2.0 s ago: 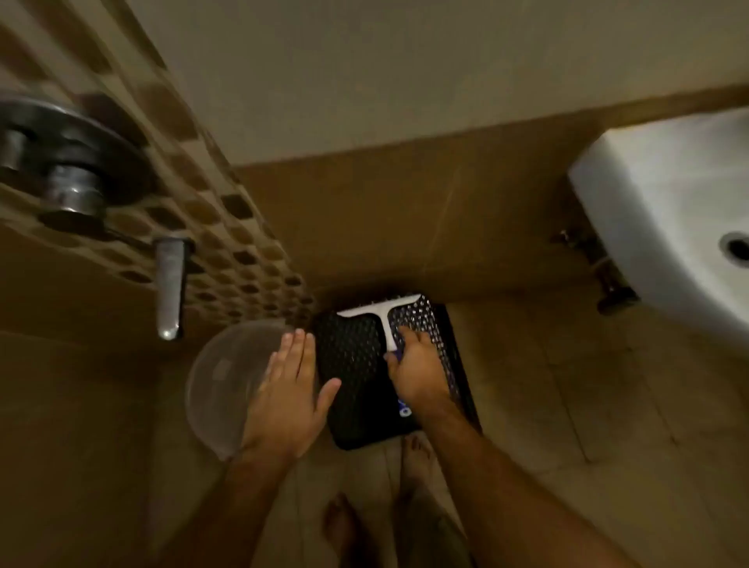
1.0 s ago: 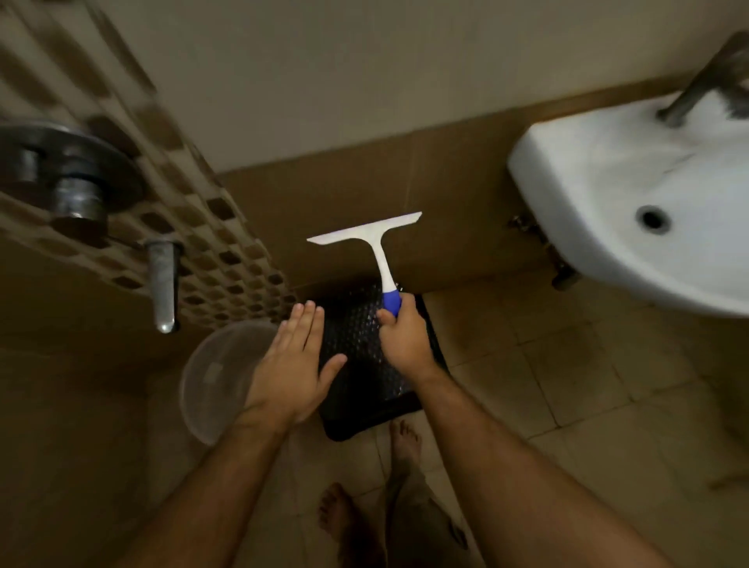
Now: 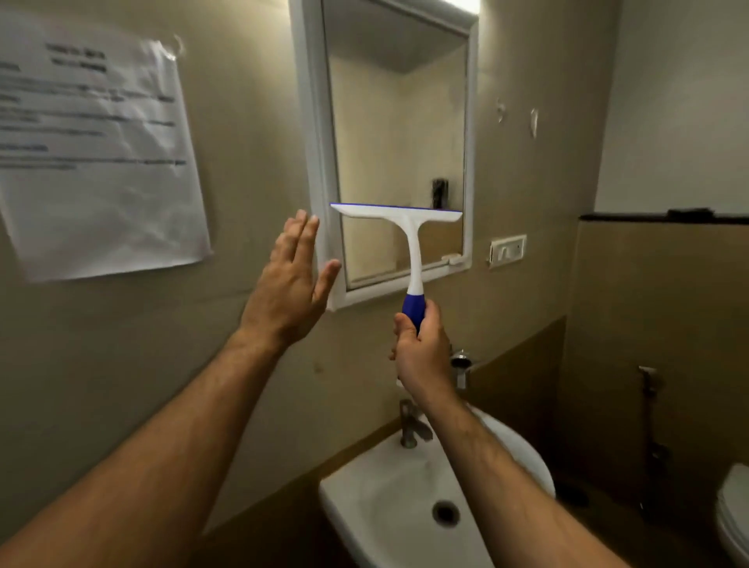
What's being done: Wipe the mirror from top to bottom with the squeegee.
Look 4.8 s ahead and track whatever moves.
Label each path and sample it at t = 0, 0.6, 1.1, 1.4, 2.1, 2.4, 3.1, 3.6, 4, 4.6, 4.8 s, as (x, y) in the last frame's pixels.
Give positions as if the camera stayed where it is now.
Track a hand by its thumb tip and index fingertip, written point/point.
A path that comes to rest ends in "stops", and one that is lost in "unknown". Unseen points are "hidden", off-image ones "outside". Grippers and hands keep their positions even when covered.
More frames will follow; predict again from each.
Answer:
white squeegee with blue handle: (415, 281) (425, 104) (408, 60) (406, 71) (409, 55) (409, 86) (413, 115) (415, 138) (408, 87) (405, 79) (405, 87)
left hand: (335, 259)/(311, 217) (337, 86)/(312, 41) (329, 33)/outside (328, 37)/outside (317, 48)/(298, 12) (316, 52)/(296, 16) (316, 67)/(299, 35) (316, 69)/(298, 40) stops
right hand: (398, 310)/(406, 298) (418, 127)/(418, 128) (402, 70)/(400, 78) (399, 81)/(400, 71) (406, 61)/(417, 27) (403, 95)/(414, 59) (408, 123)/(417, 87) (408, 147)/(417, 113) (404, 97)/(415, 62) (399, 91)/(412, 54) (400, 96)/(411, 62)

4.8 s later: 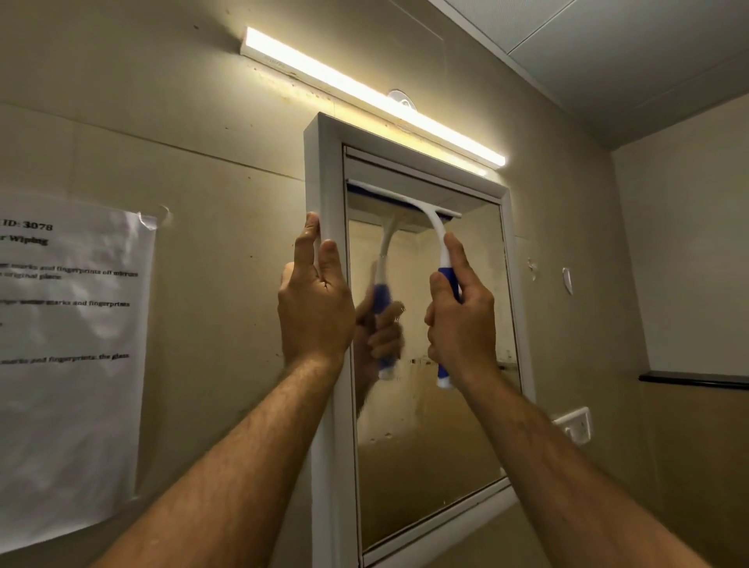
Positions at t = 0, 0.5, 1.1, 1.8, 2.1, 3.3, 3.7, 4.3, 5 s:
white squeegee with blue handle: (445, 258) (454, 323) (459, 342) (462, 344) (453, 329) (443, 233) (451, 316) (457, 378) (481, 391)
left hand: (329, 243)/(310, 210) (326, 241)/(309, 208) (313, 265)/(323, 280) (312, 266)/(324, 286) (310, 265)/(321, 284) (312, 266)/(325, 290) (311, 267)/(326, 292) (311, 267)/(326, 294) (314, 268)/(333, 297)
right hand: (439, 268)/(451, 230) (458, 330)/(455, 292) (462, 348)/(457, 311) (465, 350)/(462, 313) (457, 333)/(454, 299) (447, 234)/(448, 207) (453, 318)/(453, 282) (458, 384)/(457, 343) (488, 407)/(479, 357)

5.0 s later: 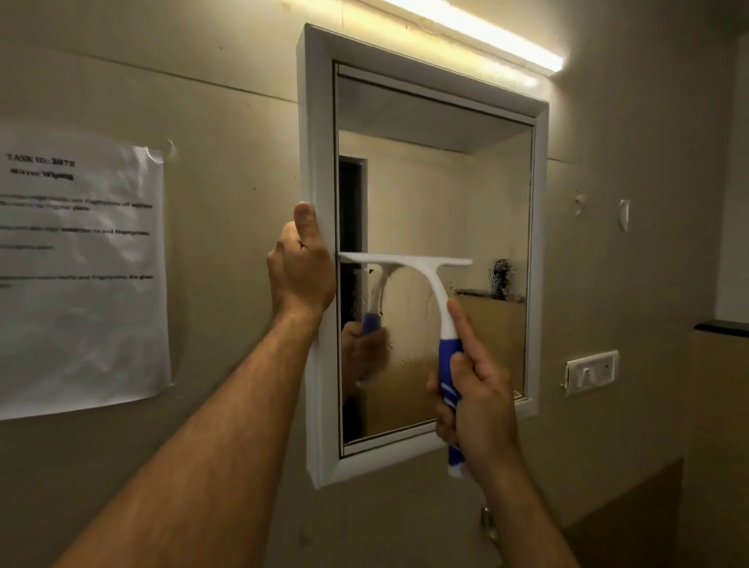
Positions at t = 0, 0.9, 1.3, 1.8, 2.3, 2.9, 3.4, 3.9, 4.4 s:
white squeegee with blue handle: (448, 328) (447, 338) (448, 327) (446, 392) (441, 427) (445, 417) (446, 397) (446, 412) (446, 442)
left hand: (298, 203)/(323, 231) (302, 229)/(323, 258) (303, 231)/(322, 258) (302, 238)/(327, 259) (303, 243)/(333, 250) (301, 248)/(306, 248) (299, 262)/(305, 262) (303, 278)/(303, 276) (293, 360)/(321, 381)
right hand: (455, 343)/(449, 296) (453, 357)/(450, 315) (454, 343)/(449, 300) (454, 412)/(449, 368) (448, 450)/(446, 407) (449, 440)/(449, 397) (449, 417)/(452, 378) (453, 433)/(454, 389) (450, 459)/(454, 415)

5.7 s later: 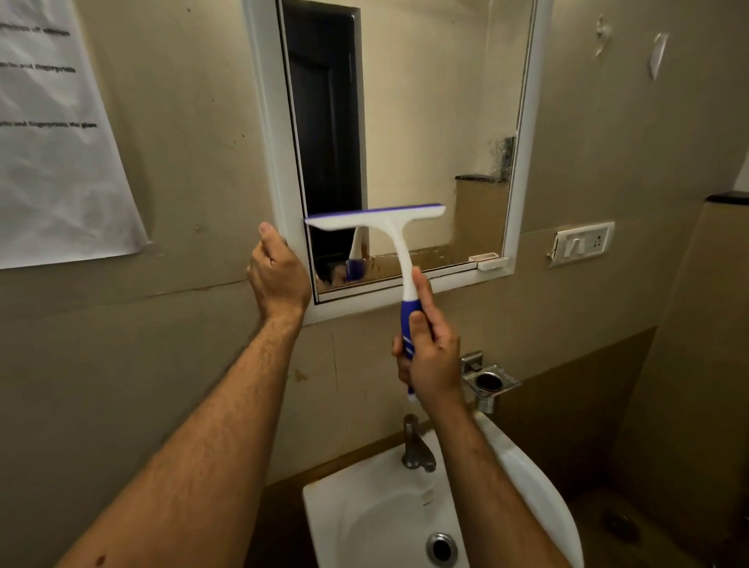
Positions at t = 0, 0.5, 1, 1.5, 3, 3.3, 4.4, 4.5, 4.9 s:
white squeegee with blue handle: (410, 290) (407, 315) (411, 351) (411, 353) (405, 214) outside outside outside (408, 50)
left hand: (262, 224)/(290, 261) (264, 225)/(290, 263) (263, 226)/(291, 265) (261, 224)/(297, 257) (263, 215)/(294, 258) (252, 43)/(271, 76) outside/(261, 5) stops
right hand: (413, 308)/(415, 272) (410, 331)/(411, 295) (414, 370)/(411, 337) (411, 372)/(408, 335) (411, 238)/(413, 193) (416, 11)/outside (417, 6)/outside outside (406, 75)/(416, 12)

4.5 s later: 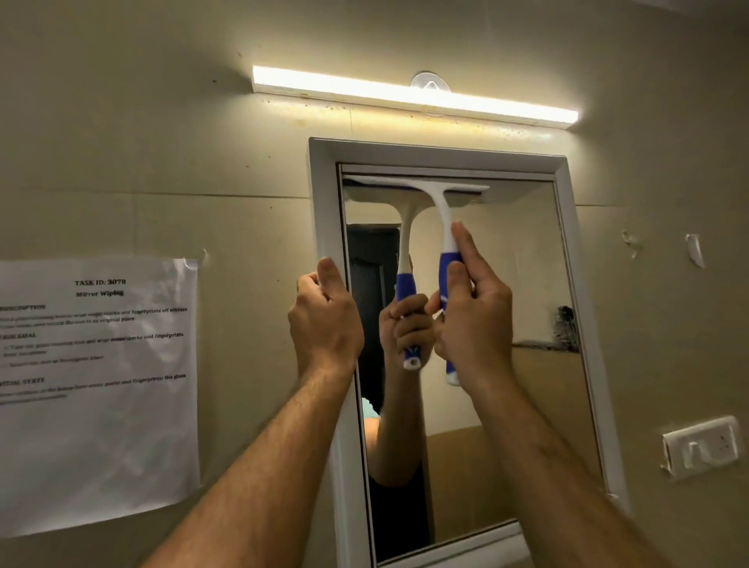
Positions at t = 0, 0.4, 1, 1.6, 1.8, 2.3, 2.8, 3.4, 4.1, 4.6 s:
white squeegee with blue handle: (448, 244) (462, 316) (468, 342) (476, 382) (468, 344) (472, 398) (502, 318) (502, 307) (525, 323) (525, 270)
left hand: (321, 258)/(332, 279) (320, 260)/(332, 281) (315, 261)/(329, 276) (311, 268)/(327, 274) (309, 266)/(320, 265) (307, 265)/(331, 282) (311, 267)/(322, 273) (310, 267)/(325, 275) (313, 264)/(332, 290) (311, 263)/(328, 283)
right hand: (455, 261)/(455, 223) (462, 334)/(466, 291) (456, 367)/(476, 318) (464, 411)/(482, 360) (457, 376)/(477, 328) (458, 426)/(481, 371) (492, 336)/(509, 293) (501, 326)/(507, 285) (524, 343)/(526, 304) (526, 290)/(529, 260)

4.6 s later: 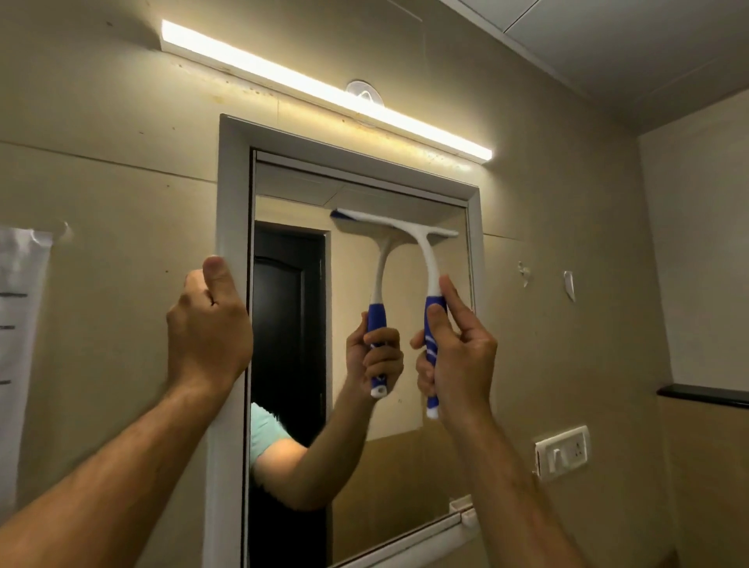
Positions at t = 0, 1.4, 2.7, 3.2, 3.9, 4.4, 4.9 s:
white squeegee with blue handle: (433, 286) (464, 314) (469, 369) (471, 391) (482, 436) (480, 445) (456, 412)
left hand: (204, 254)/(227, 280) (204, 254)/(222, 273) (200, 269)/(211, 287) unknown
right hand: (431, 305)/(437, 277) (480, 326)/(468, 299) (483, 384)/(468, 356) (486, 411)/(473, 377) (497, 458)/(482, 420) (495, 467)/(480, 427) (469, 437)/(459, 400)

